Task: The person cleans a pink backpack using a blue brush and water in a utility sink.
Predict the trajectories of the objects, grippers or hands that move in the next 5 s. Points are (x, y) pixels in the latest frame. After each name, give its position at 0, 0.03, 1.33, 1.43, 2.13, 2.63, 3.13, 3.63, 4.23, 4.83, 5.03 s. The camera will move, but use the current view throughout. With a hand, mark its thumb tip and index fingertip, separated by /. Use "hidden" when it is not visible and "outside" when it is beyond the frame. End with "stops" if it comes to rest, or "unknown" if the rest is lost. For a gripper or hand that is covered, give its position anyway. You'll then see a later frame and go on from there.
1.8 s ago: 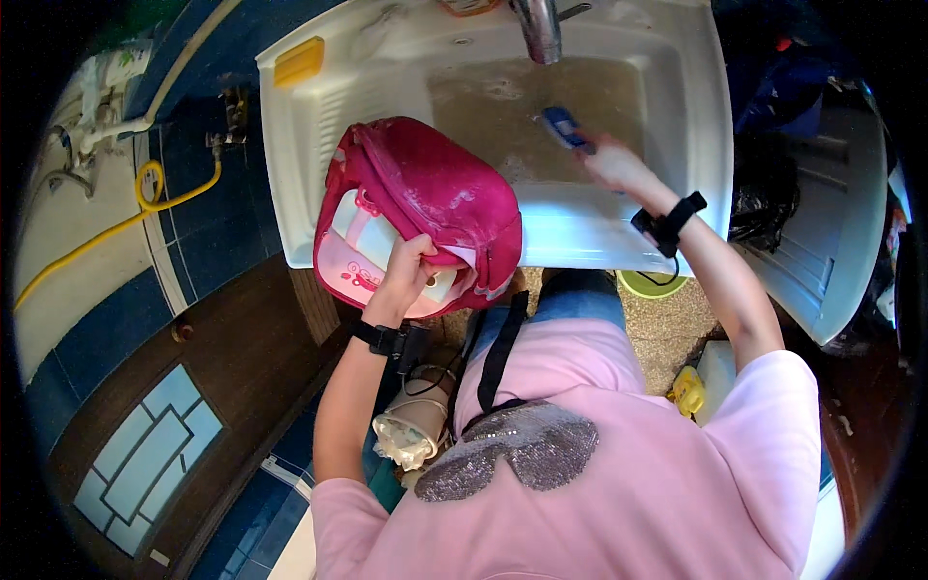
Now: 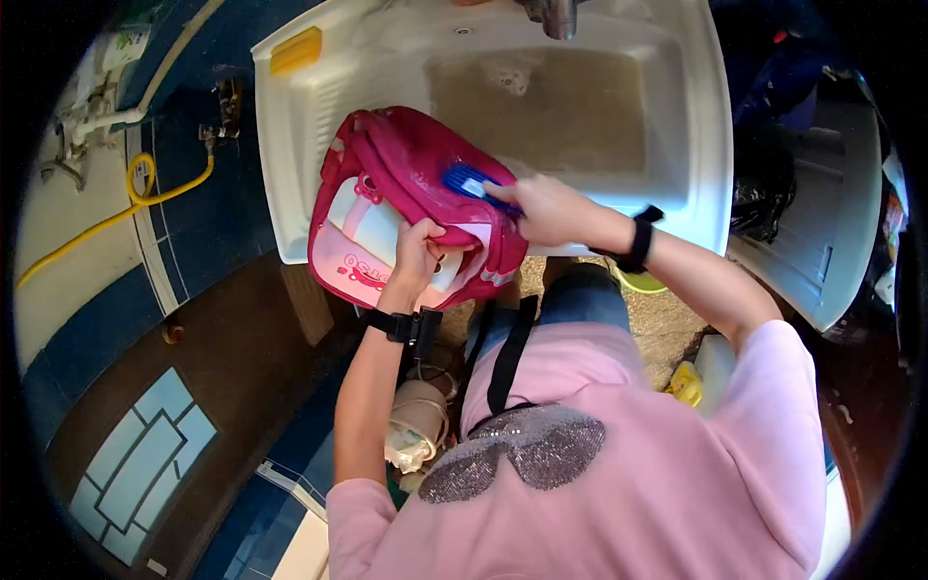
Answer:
blue scrub brush: (480, 188) (489, 196) (510, 219) (478, 203) (493, 204) (531, 232) (476, 194) (453, 190) (478, 197) (492, 199) (456, 187)
right hand: (531, 223)/(498, 195) (534, 229)/(502, 200) (568, 259)/(523, 219) (539, 231)/(487, 200) (542, 221)/(497, 201) (598, 264)/(544, 230) (526, 222)/(481, 196) (507, 211)/(458, 191) (534, 219)/(485, 196) (540, 226)/(496, 200) (513, 215)/(467, 189)

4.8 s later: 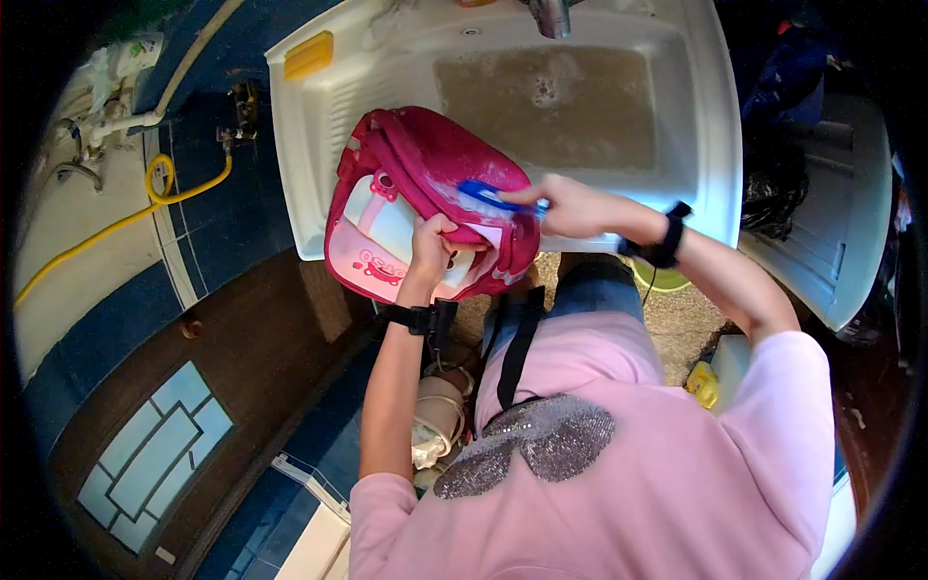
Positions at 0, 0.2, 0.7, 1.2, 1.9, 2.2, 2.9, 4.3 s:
pink backpack: (428, 204) (425, 209) (425, 210) (428, 208) (424, 208) (412, 213) (418, 208) (407, 225)
blue scrub brush: (496, 197) (462, 187) (472, 193) (538, 236) (579, 243) (558, 232) (492, 159) (493, 217)
left hand: (448, 219)/(459, 202) (443, 222)/(453, 205) (445, 224)/(456, 211) (439, 226)/(455, 213) (382, 247)/(394, 203) (361, 266)/(377, 213) (392, 238)/(407, 212) (361, 240)/(347, 206)
right hand: (544, 222)/(500, 198) (518, 212)/(473, 189) (526, 216)/(481, 193) (585, 278)/(549, 232) (622, 297)/(593, 241) (607, 289)/(575, 227) (538, 195)/(495, 151) (560, 259)/(509, 209)

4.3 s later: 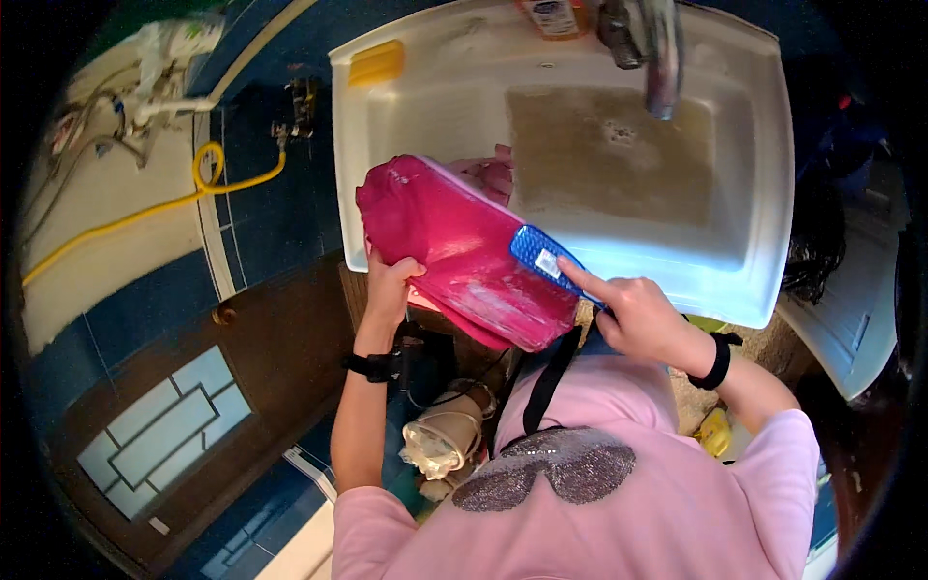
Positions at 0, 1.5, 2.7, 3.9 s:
blue scrub brush: (554, 265) (523, 206) (513, 198) (513, 178)
left hand: (416, 263)/(405, 225) (451, 238)/(451, 214) (458, 240)/(458, 215) (462, 235)/(465, 212)
right hand: (611, 314)/(571, 261) (575, 246)/(533, 199) (561, 233)/(519, 187) (550, 209)/(520, 170)

